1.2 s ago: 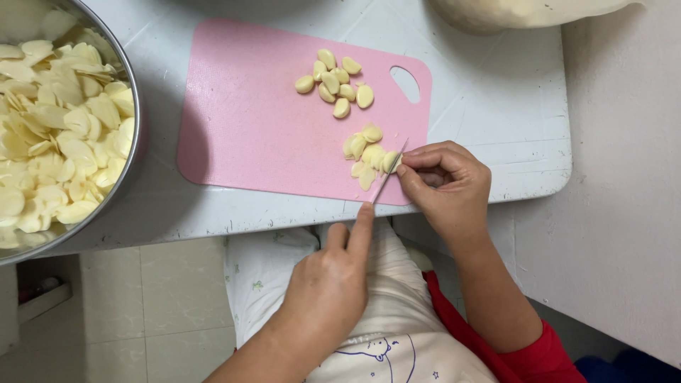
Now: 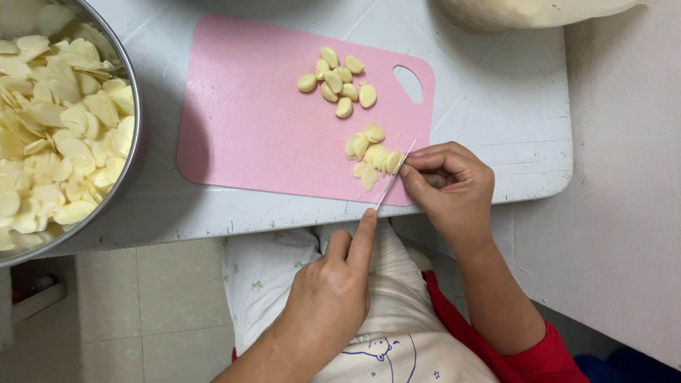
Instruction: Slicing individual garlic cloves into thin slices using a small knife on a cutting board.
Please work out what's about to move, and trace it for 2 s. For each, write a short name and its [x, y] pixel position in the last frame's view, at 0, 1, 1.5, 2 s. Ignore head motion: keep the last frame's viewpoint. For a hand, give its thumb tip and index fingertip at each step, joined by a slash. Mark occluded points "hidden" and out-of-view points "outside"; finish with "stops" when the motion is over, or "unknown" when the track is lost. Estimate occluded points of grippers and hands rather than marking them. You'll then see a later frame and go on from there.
left hand: [348, 274]/[367, 212] [348, 266]/[369, 204] [346, 259]/[364, 205] [354, 240]/[368, 199]

